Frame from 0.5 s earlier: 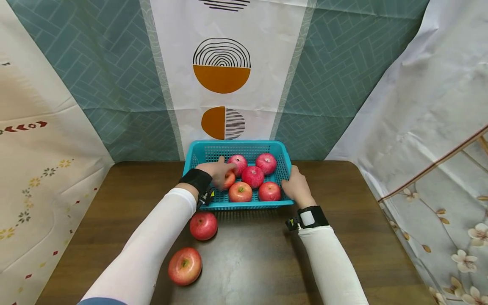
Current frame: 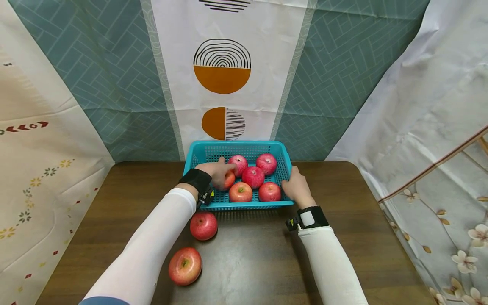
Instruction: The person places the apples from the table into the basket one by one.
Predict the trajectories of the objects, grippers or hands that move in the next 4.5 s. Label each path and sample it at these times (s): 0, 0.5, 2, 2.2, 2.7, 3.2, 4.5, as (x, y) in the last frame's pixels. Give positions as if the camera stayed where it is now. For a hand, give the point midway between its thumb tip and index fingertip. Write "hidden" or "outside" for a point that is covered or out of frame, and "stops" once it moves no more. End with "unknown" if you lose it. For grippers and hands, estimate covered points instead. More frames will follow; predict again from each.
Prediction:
left hand: (227, 182) (228, 179) (212, 200) (203, 210) (193, 237) (197, 264) (195, 278)

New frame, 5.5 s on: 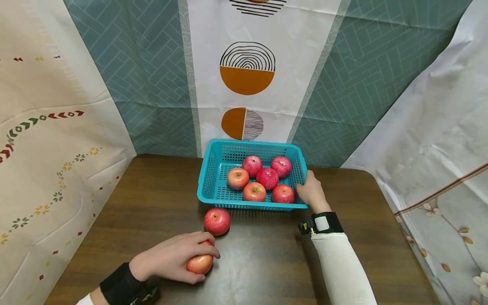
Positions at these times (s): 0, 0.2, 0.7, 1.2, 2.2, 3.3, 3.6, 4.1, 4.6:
red-yellow apple: (198, 258) (200, 255) (210, 218) (219, 191) (226, 184) (226, 188) stops
left hand: (209, 269) (211, 266) (220, 223) (229, 192) (235, 187) (236, 193) stops

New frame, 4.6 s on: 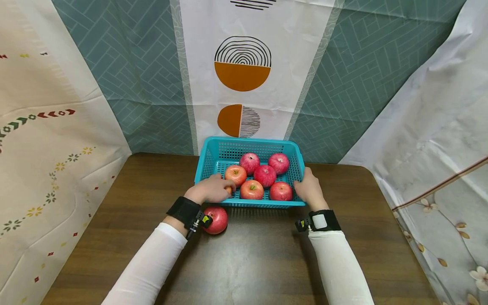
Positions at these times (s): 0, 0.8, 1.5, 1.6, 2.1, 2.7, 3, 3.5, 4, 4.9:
left hand: (230, 193) (232, 192) (231, 179) (229, 178) (227, 187) (217, 220) (213, 227) (218, 226) (219, 229) (220, 232)

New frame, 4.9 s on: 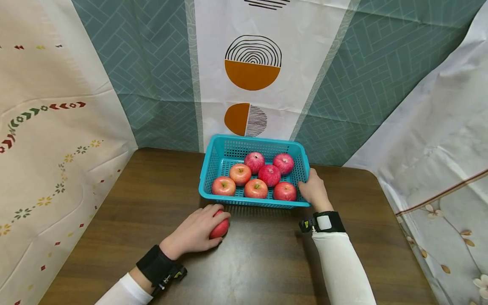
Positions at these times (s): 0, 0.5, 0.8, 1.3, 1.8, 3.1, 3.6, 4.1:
red apple: (217, 224) (215, 228) (218, 232) (218, 210) (223, 171) (228, 156) stops
left hand: (224, 229) (223, 232) (225, 238) (226, 213) (230, 171) (232, 158) (235, 161) (234, 163)

